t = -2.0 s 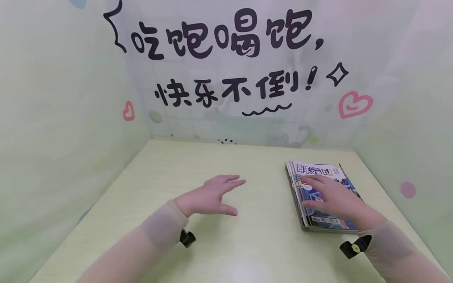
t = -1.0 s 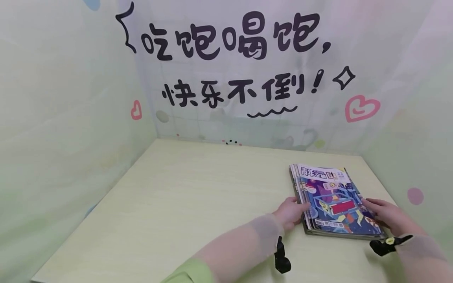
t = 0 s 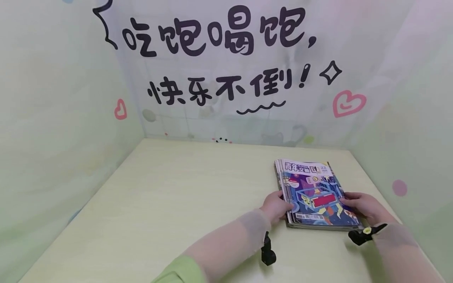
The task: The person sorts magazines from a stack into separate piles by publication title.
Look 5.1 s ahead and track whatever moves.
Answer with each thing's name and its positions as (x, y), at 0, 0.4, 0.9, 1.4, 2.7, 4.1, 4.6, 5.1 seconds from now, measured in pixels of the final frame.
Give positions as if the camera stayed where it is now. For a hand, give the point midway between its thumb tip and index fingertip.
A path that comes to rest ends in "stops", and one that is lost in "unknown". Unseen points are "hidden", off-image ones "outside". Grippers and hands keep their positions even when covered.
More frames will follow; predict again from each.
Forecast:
stack of magazines: (315, 195) (304, 191) (283, 186) (264, 184) (245, 183) stops
purple illustrated magazine: (316, 193) (305, 189) (283, 183) (263, 181) (244, 179) stops
left hand: (283, 198) (271, 195) (249, 190) (229, 186) (209, 184) (211, 187) stops
right hand: (333, 195) (320, 193) (299, 188) (279, 183) (263, 181) (262, 187) unknown

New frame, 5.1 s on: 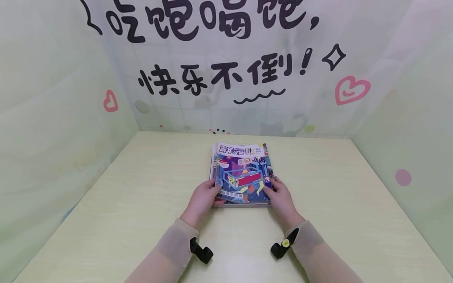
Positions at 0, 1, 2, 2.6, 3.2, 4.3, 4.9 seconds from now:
purple illustrated magazine: (243, 172) (241, 169) (242, 173) (244, 172) (289, 165) (309, 170) (308, 169)
left hand: (211, 180) (209, 181) (209, 182) (210, 181) (256, 173) unknown
right hand: (260, 181) (262, 176) (260, 181) (263, 182) (306, 176) (330, 180) (320, 175)

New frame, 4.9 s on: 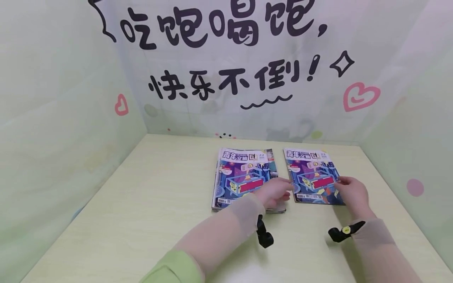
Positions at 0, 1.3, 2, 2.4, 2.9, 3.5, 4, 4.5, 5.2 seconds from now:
left hand: (284, 184) (213, 182) (212, 183) (213, 182) (213, 181) (213, 182) (212, 183) (213, 182) (213, 186)
right hand: (327, 181) (262, 187) (263, 187) (262, 186) (262, 187) (263, 183) (266, 178) (264, 184) (265, 187)

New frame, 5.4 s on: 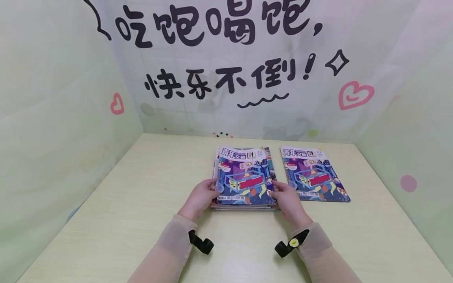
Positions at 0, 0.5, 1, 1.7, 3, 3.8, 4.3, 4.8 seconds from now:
purple illustrated magazine: (245, 176) (272, 177) (310, 180) (319, 184) stops
left hand: (211, 184) (238, 185) (280, 193) (295, 202) (217, 174) (207, 182) stops
right hand: (264, 185) (291, 186) (331, 192) (341, 196) (262, 179) (257, 185) stops

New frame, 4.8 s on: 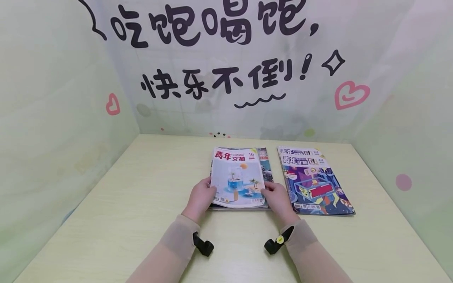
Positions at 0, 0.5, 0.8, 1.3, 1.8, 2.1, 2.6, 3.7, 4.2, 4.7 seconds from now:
white magazine with red title: (237, 178) (237, 177) (238, 175) (238, 173) (238, 175) (237, 176) (244, 173) (314, 184) (318, 188) (318, 188)
left hand: (206, 180) (206, 182) (206, 182) (205, 182) (206, 181) (207, 182) (212, 181) (289, 198) (291, 204) (293, 206)
right hand: (254, 185) (254, 184) (255, 183) (256, 180) (255, 182) (255, 184) (263, 181) unknown

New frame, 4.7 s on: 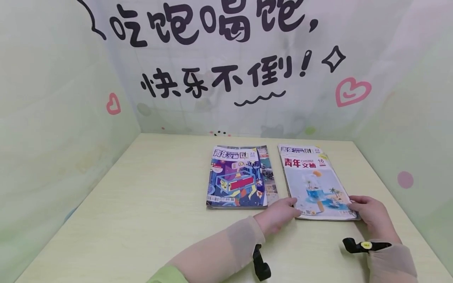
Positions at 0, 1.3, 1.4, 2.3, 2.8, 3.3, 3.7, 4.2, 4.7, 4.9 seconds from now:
left hand: (292, 205) (212, 176) (211, 177) (204, 178) (208, 180) stops
right hand: (340, 199) (259, 180) (257, 181) (252, 184) (253, 183) (256, 179) (257, 180) (257, 183) stops

